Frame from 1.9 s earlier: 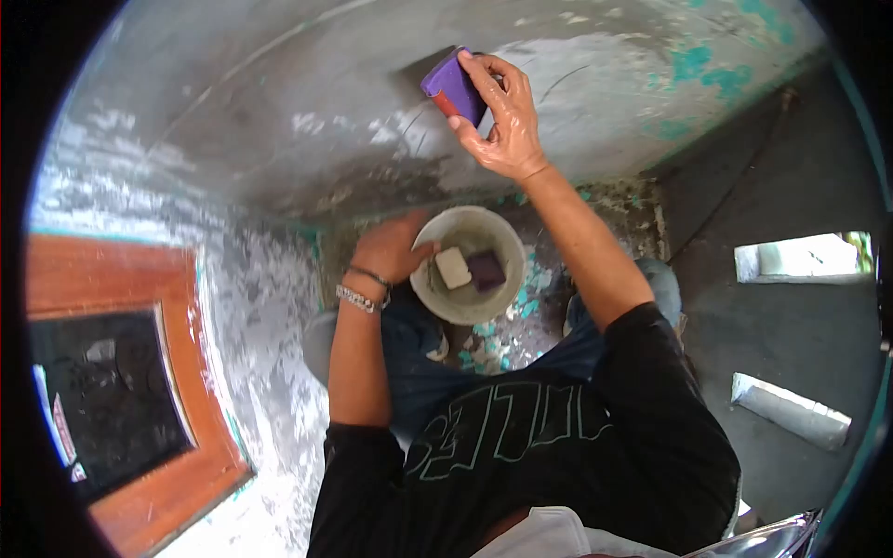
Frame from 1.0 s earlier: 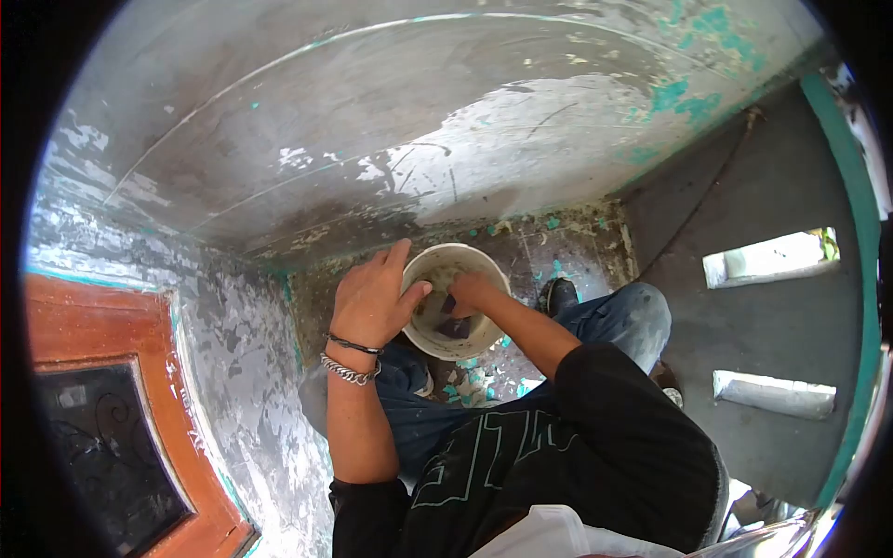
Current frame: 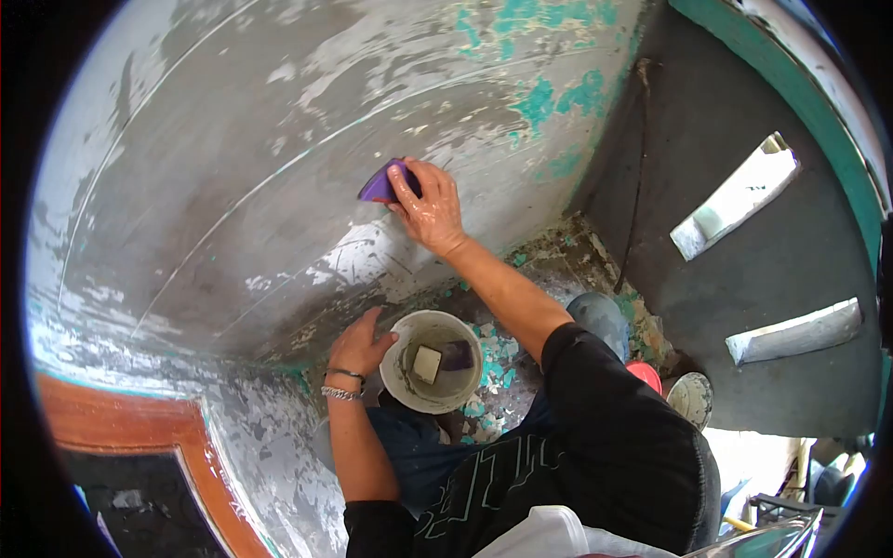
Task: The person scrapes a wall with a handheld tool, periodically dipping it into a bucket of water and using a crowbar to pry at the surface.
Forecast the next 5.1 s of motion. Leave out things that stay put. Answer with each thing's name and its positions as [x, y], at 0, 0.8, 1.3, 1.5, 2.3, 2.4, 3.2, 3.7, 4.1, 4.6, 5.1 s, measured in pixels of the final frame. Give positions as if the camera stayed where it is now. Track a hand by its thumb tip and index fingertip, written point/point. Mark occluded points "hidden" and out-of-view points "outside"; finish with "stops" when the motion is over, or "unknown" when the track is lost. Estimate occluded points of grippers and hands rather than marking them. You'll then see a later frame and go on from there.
purple sanding sponge with red edge: [389, 183] [503, 123] [532, 69] [479, 102] [318, 153] [289, 227] [493, 107] [443, 235] [359, 292] [414, 335] [413, 336]
left hand: [392, 339]/[374, 310] [382, 361]/[363, 338] [382, 366]/[365, 347] [381, 371]/[363, 351] [380, 367]/[361, 348] [382, 363]/[364, 343] [377, 366]/[357, 342] [383, 352]/[364, 333] [469, 407]/[472, 369] [368, 359]/[354, 346] [370, 363]/[352, 343]
right hand: [399, 191]/[401, 157] [489, 129]/[526, 104] [500, 90]/[539, 64] [456, 125]/[488, 94] [336, 172]/[349, 135] [294, 238]/[287, 213] [468, 123]/[511, 96] [438, 230]/[450, 208] [363, 282]/[356, 287] [415, 326]/[405, 328] [426, 358]/[423, 344]

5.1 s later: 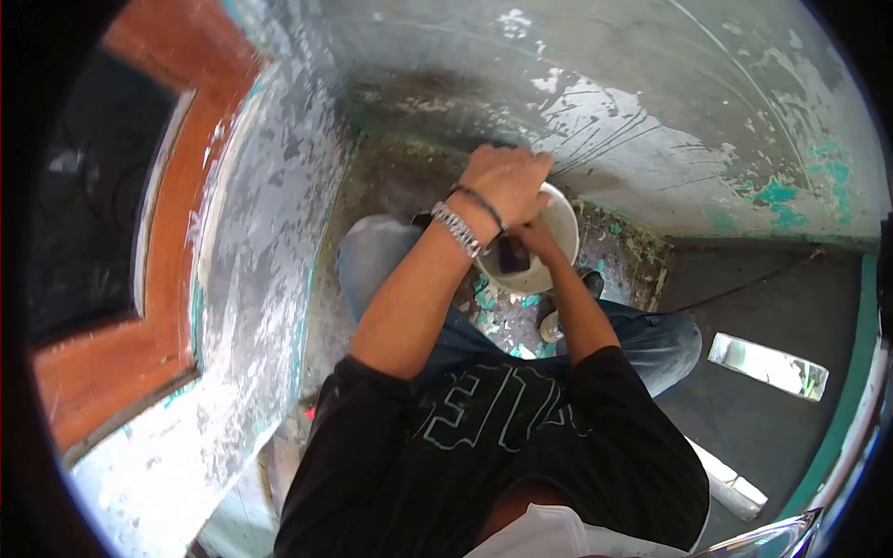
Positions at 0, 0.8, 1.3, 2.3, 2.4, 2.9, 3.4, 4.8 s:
purple sanding sponge with red edge: [549, 207] [551, 208] [722, 163] [729, 162] [745, 195] outside [494, 18] [794, 102]
left hand: [543, 198]/[539, 164] [552, 216]/[556, 174] [549, 218]/[555, 173] [519, 205]/[520, 158] [526, 208]/[528, 163] [560, 230]/[551, 200] [554, 234]/[543, 205] [596, 70]/[561, 1]
right hand: [506, 227]/[509, 213] [546, 217]/[562, 178] [700, 156]/[739, 172] [704, 153]/[733, 159] [727, 173]/[746, 187] [568, 35]/outside [520, 37]/outside [788, 125]/[823, 122]

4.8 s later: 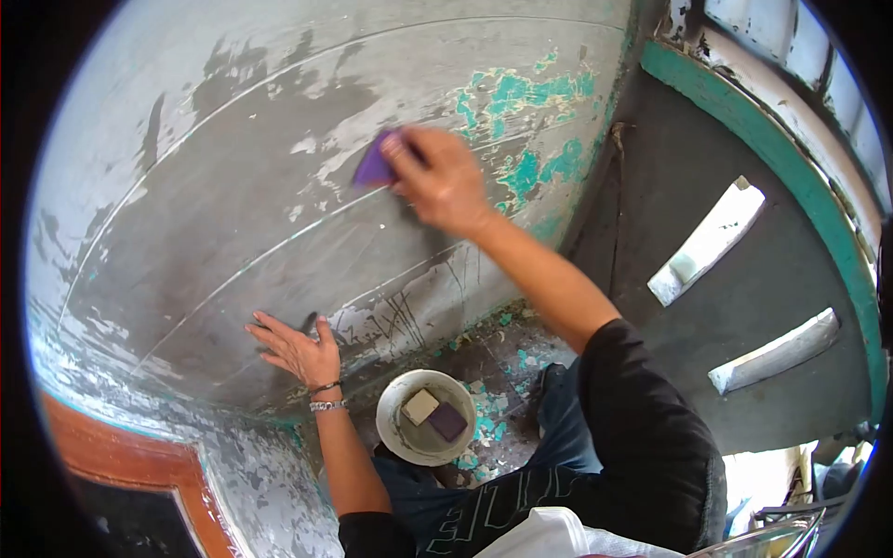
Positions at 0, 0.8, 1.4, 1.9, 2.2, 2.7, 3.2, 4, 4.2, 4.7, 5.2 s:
purple sanding sponge with red edge: [382, 160] [461, 113] [486, 45] [342, 250] [423, 422] [430, 414] [438, 406] [308, 150] [491, 85] [567, 86] [394, 148]
left hand: [316, 314]/[253, 313] [321, 317]/[258, 310] [318, 321]/[257, 312] [324, 326]/[262, 311] [325, 334]/[266, 310] [328, 340]/[265, 311] [356, 327]/[290, 306] [311, 342]/[256, 318] [298, 348]/[235, 329] [273, 345]/[217, 332] [267, 357]/[216, 343]
right hand: [414, 169]/[408, 126] [470, 126]/[496, 86] [489, 79]/[500, 42] [359, 264]/[346, 215] [430, 424]/[412, 415] [436, 437]/[418, 423] [451, 421]/[428, 390] [351, 178]/[316, 140] [447, 121]/[478, 74] [535, 93]/[573, 75] [415, 173]/[403, 132]

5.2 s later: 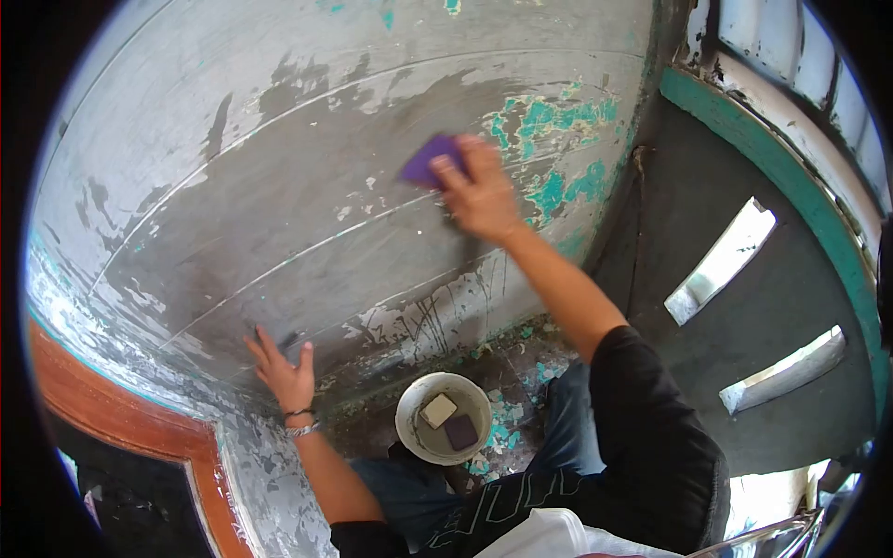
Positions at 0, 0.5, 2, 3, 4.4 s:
purple sanding sponge with red edge: [434, 162] [354, 113] [437, 421] [468, 397] [595, 86]
left hand: [299, 345]/[251, 327] [279, 345]/[241, 336] [355, 380]/[328, 350] [445, 339]/[431, 310] [299, 108]/[266, 47]
right hand: [452, 186]/[443, 149] [372, 149]/[366, 99] [429, 411]/[430, 412] [468, 405]/[466, 390] [566, 93]/[600, 82]

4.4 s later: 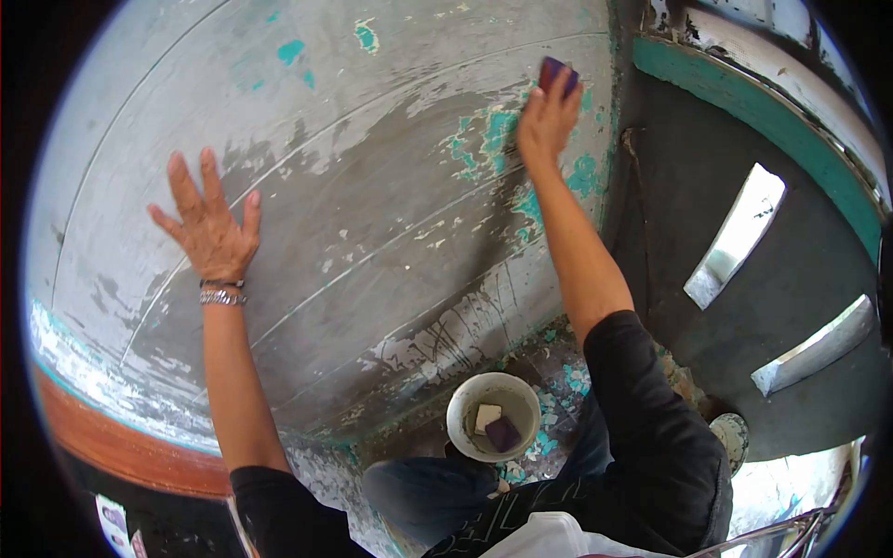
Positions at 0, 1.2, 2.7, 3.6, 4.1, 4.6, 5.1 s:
purple sanding sponge with red edge: [557, 78] [249, 167] [237, 231] [355, 137] [501, 310] [476, 329] [480, 413]
left hand: [255, 185]/[204, 145] [213, 243]/[142, 220] [385, 407]/[366, 403] [393, 396]/[378, 392] [424, 379]/[398, 357] [464, 398]/[517, 386] [419, 374]/[421, 360]
right hand: [528, 94]/[562, 73] [261, 211]/[239, 162] [259, 251]/[222, 228] [382, 163]/[352, 133] [516, 299]/[501, 296] [491, 323]/[472, 314] [476, 417]/[477, 408]

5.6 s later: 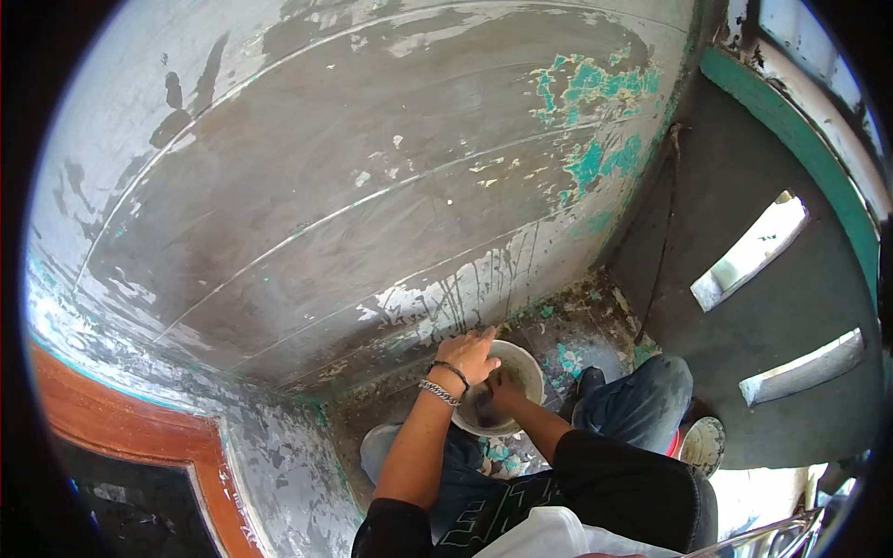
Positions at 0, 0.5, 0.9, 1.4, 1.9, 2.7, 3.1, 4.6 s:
purple sanding sponge with red edge: [482, 381] [491, 380] [581, 97] [592, 31] [648, 86] [673, 45] [652, 50] [599, 209]
left hand: [496, 360]/[491, 327] [515, 348]/[506, 317] [495, 330]/[479, 310] [461, 341]/[441, 311] [434, 350]/[420, 319] [468, 334]/[453, 302] [464, 337]/[449, 304] [463, 341]/[452, 307]
right hand: [488, 400]/[488, 377] [490, 388]/[480, 372] [553, 120]/[579, 87] [537, 46]/[558, 15] [618, 89]/[644, 76] [649, 47]/[667, 35] [639, 63]/[659, 51] [600, 185]/[619, 175]

